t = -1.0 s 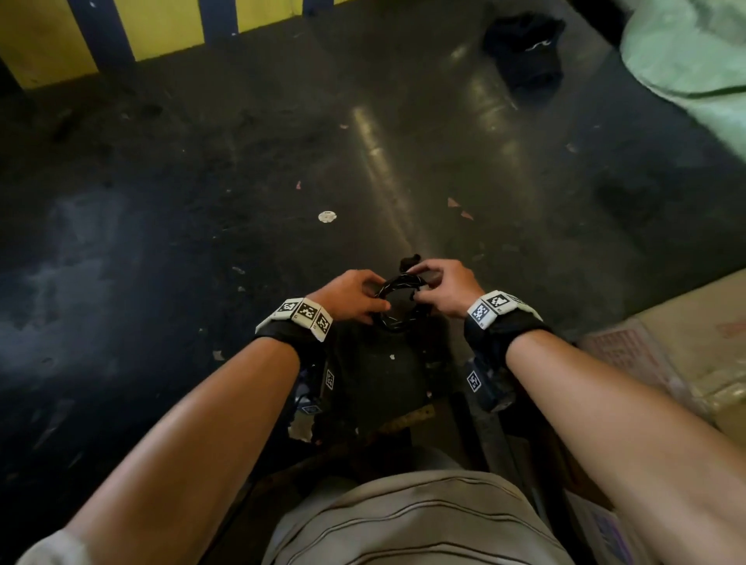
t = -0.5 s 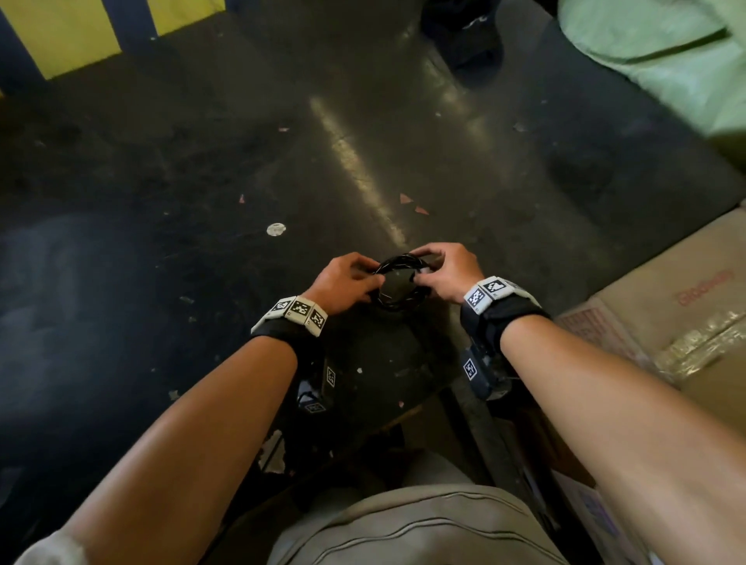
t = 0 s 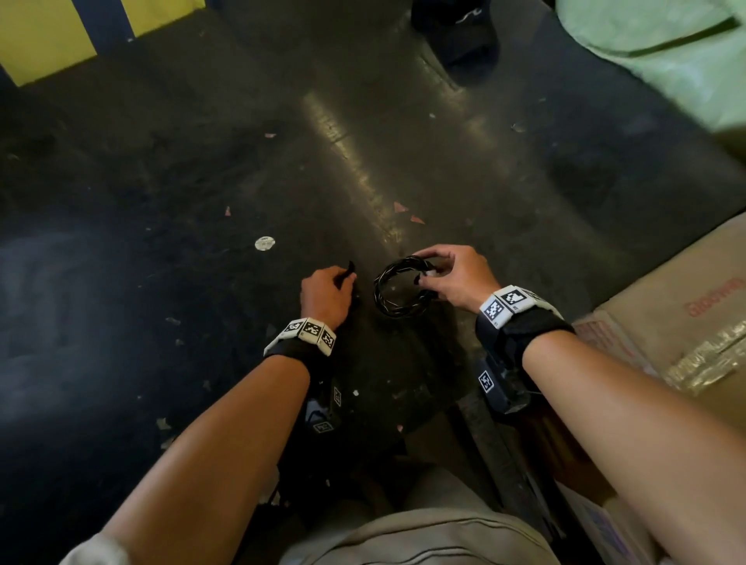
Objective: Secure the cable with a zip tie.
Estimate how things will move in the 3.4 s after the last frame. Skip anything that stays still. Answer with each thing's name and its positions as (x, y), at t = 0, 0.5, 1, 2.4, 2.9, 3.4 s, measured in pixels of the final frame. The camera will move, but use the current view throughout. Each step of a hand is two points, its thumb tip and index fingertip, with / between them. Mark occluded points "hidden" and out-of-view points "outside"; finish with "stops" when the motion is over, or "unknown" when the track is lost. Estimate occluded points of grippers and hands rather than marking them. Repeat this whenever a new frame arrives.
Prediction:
coiled black cable: (404, 288) (348, 278) (318, 296) (297, 329) (293, 327) (273, 314)
short black cable tie: (346, 273) (320, 299) (289, 330) hidden hidden (246, 328)
left hand: (353, 276)/(351, 272) (331, 305)/(333, 298) (291, 316)/(296, 308) (281, 341)/(288, 346) (280, 323)/(279, 335) (243, 354)/(235, 353)
right hand: (418, 283)/(412, 259) (366, 266)/(348, 243) (333, 281)/(311, 264) (312, 316)/(298, 296) (305, 319)/(296, 296) (287, 308)/(281, 281)

